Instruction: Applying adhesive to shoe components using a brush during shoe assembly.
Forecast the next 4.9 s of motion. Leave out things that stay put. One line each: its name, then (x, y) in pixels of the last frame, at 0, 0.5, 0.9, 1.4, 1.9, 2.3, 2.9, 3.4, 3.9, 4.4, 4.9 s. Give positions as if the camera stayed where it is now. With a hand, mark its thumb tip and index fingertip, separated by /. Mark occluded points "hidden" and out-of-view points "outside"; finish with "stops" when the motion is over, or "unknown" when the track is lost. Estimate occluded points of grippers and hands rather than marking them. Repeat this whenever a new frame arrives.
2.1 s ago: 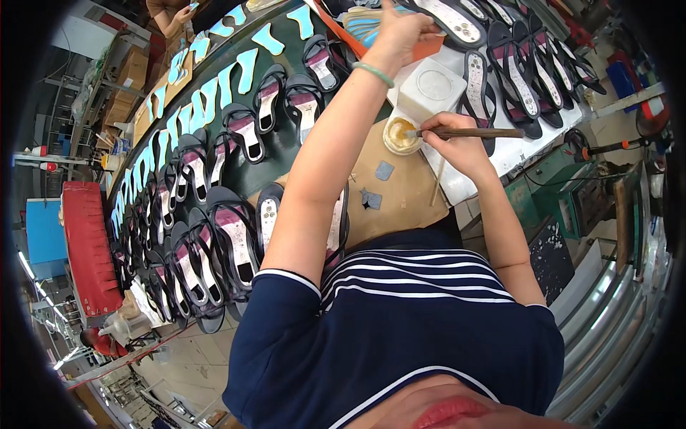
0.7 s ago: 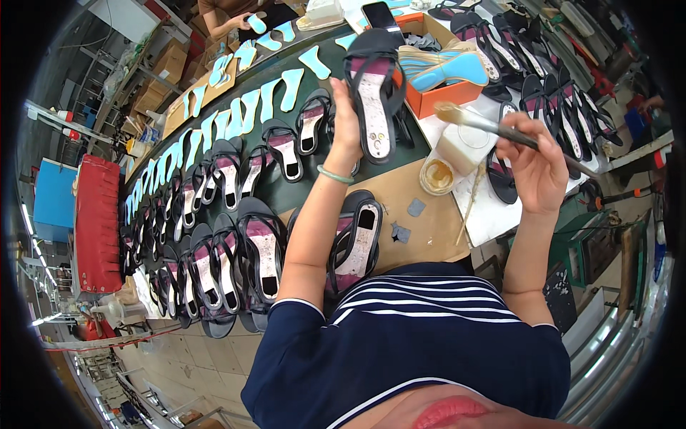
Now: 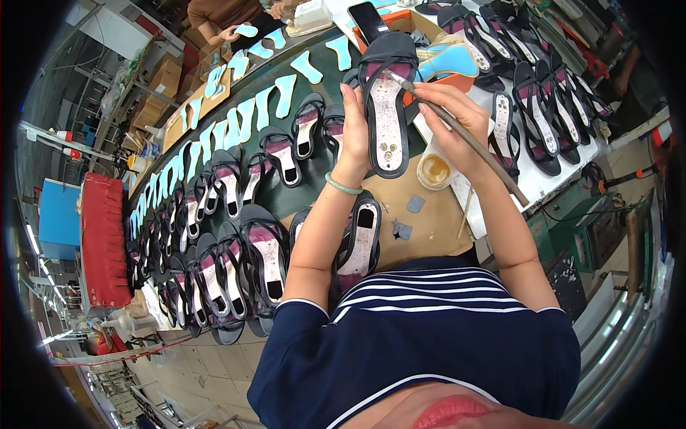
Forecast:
long wooden-handled glue brush: (456, 129) (438, 132) (437, 137) (443, 133) (447, 134) (444, 132) (440, 129) (451, 137) (440, 128) stops
right hand: (427, 107)/(422, 92) (411, 110)/(405, 94) (409, 110)/(402, 96) (420, 109)/(414, 96) (424, 109)/(422, 94) (422, 105)/(423, 92) (415, 100)/(421, 90) (414, 105)/(419, 100) (413, 98)/(416, 89) stops

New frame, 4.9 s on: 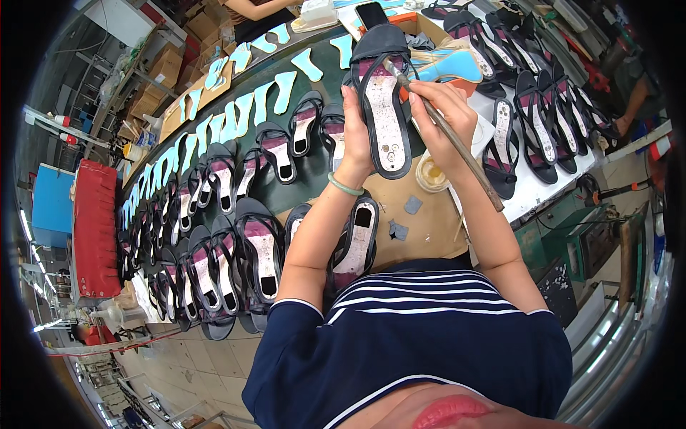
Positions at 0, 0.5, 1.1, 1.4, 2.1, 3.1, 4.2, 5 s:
long wooden-handled glue brush: (446, 128) (446, 131) (460, 107) (474, 94) (477, 83) (477, 85) (444, 177) (455, 100)
black strappy sandal with white and purple insole: (383, 101) (384, 101) (389, 102) (393, 105) (392, 102) (388, 100) (356, 93) (381, 97)
left hand: (341, 85)/(391, 81) (344, 84)/(390, 79) (349, 83)/(395, 80) (354, 84)/(395, 80) (351, 85)/(392, 80) (337, 82)/(388, 79) (305, 84)/(344, 67) (340, 71)/(388, 73)
right hand: (416, 99)/(417, 89) (409, 100)/(410, 89) (420, 91)/(418, 83) (431, 86)/(427, 76) (430, 83)/(429, 77) (431, 83)/(425, 79) (413, 161)/(410, 154) (432, 131)/(424, 123)

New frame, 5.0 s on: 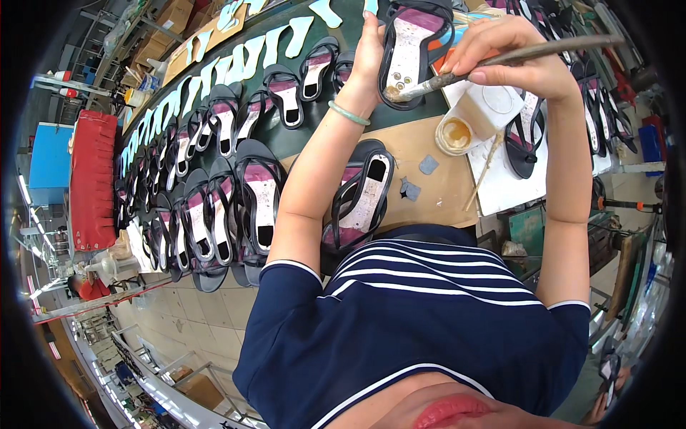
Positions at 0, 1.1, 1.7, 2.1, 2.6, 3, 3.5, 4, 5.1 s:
long wooden-handled glue brush: (504, 58) (481, 56) (510, 126) (523, 140) (537, 100) (479, 91) (449, 91) (444, 100) (472, 147)
black strappy sandal with white and purple insole: (411, 45) (442, 98) (336, 46) (353, 39) (378, 36) (403, 38) (397, 30) (391, 31) (396, 37)
left hand: (369, 11)/(421, 22) (416, 39)/(456, 66) (302, 32)/(327, 24) (326, 23)/(351, 22) (352, 35)/(378, 30) (392, 48)/(398, 29) (400, 58)/(399, 31) (400, 62)/(393, 32) (395, 59)/(391, 32)
right hand: (474, 85)/(466, 75) (494, 67)/(476, 62) (485, 130)/(482, 128) (489, 131)/(484, 129) (543, 103)/(531, 81) (447, 58)/(447, 42) (426, 59)/(434, 45) (422, 60)/(429, 49) (451, 110)/(456, 102)

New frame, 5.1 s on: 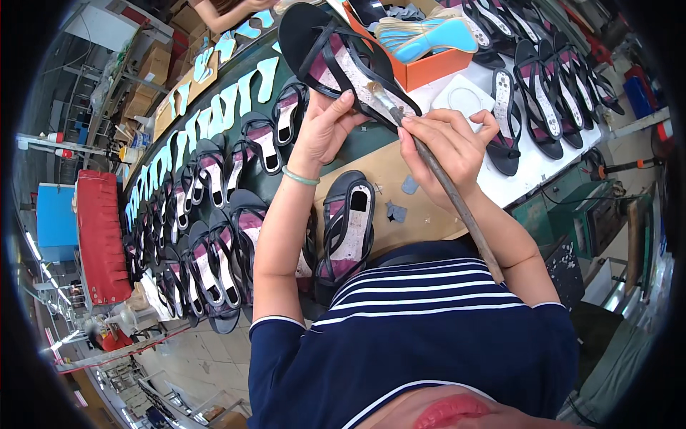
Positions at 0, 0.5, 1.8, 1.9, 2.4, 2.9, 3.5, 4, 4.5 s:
long wooden-handled glue brush: (435, 168) (450, 179) (468, 184) (471, 180) (488, 106) (423, 124) (470, 130) (470, 146) (454, 140)
black strappy sandal with white and purple insole: (348, 71) (346, 75) (337, 71) (335, 68) (335, 73) (348, 97) (311, 97) (313, 89) (334, 90)
left hand: (350, 94)/(344, 66) (337, 90)/(336, 66) (334, 89)/(328, 65) (333, 89)/(326, 64) (330, 84)/(329, 65) (295, 87)/(351, 75) (262, 90)/(309, 76) (255, 87)/(307, 64) (268, 78)/(329, 58)
right hand: (408, 136)/(411, 127) (424, 149)/(427, 140) (433, 149)/(442, 147) (433, 145)/(442, 144) (468, 96)/(458, 95) (381, 109)/(380, 98) (447, 156)/(445, 162) (465, 124)/(429, 117) (436, 127)/(415, 119)

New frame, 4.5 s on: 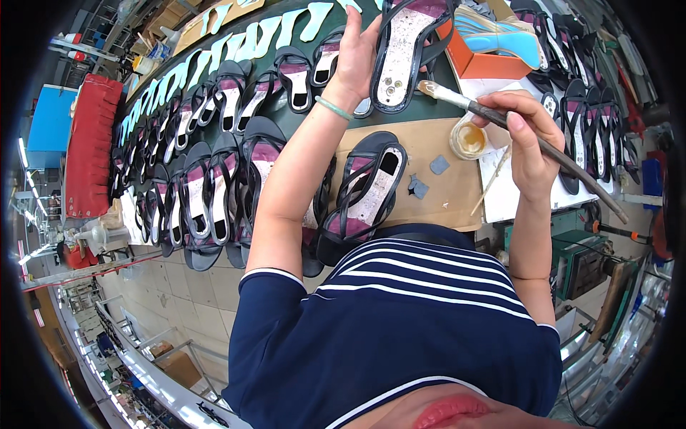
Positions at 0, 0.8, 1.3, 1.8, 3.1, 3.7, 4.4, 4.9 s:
long wooden-handled glue brush: (525, 134) (481, 166) (452, 160) (454, 166) (572, 138) (438, 146) (415, 75) (471, 68)
black strappy sandal with white and purple insole: (407, 45) (373, 31) (337, 18) (336, 15) (340, 25) (344, 28) (433, 59) (423, 62)
small grey square patch: (438, 164) (438, 164) (438, 164) (438, 164) (438, 164) (435, 170) (409, 114) (406, 107)
left hand: (346, 7)/(410, 14) (319, 15)/(370, 2) (291, 21)/outside (290, 20)/outside (298, 18)/outside (298, 16)/outside (386, 16)/(420, 33) (377, 18)/(427, 36)
right hand: (514, 116)/(495, 100) (457, 142)/(458, 127) (430, 126)/(430, 111) (432, 130)/(436, 114) (537, 121)/(521, 122) (442, 169)/(448, 167) (424, 107)/(426, 102) (445, 86)/(453, 68)

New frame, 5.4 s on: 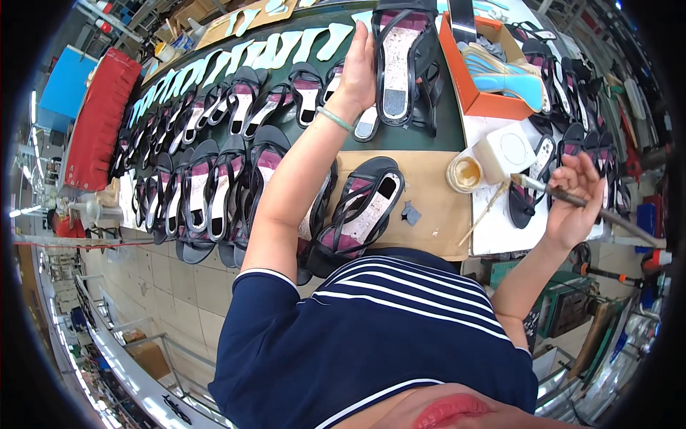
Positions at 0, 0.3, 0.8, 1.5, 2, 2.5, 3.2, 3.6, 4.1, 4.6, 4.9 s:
long wooden-handled glue brush: (579, 203) (557, 208) (555, 209) (548, 181) (518, 158) (490, 153) (483, 159) (473, 181) (577, 278) (563, 304) (531, 267)
black strappy sandal with white and purple insole: (399, 54) (376, 33) (126, 89) (93, 336) (135, 274) (137, 265) (141, 194) hidden hidden hidden hidden
small grey square patch: (393, 103) (374, 80) (191, 86) (97, 293) (148, 268) (156, 261) hidden hidden hidden hidden hidden
left hand: (357, 22)/(400, 27) (332, 3)/(374, 3) (54, 140)/(71, 79) (95, 369)/(86, 360) (132, 289)/(128, 272) (137, 273)/(137, 260) (132, 209)/(138, 203) (127, 217)/(132, 214) (173, 90)/(185, 71) (533, 181)/(541, 181) (539, 174)/(540, 174)
right hand: (603, 183)/(579, 151) (589, 205)/(559, 171) (583, 203)/(555, 172) (574, 170)/(542, 145) (534, 135)/(499, 118) (499, 123)/(463, 110) (497, 129)/(465, 117) (505, 166)/(477, 149) (581, 236)/(582, 222) (550, 277)/(555, 270) (506, 244)/(511, 236)

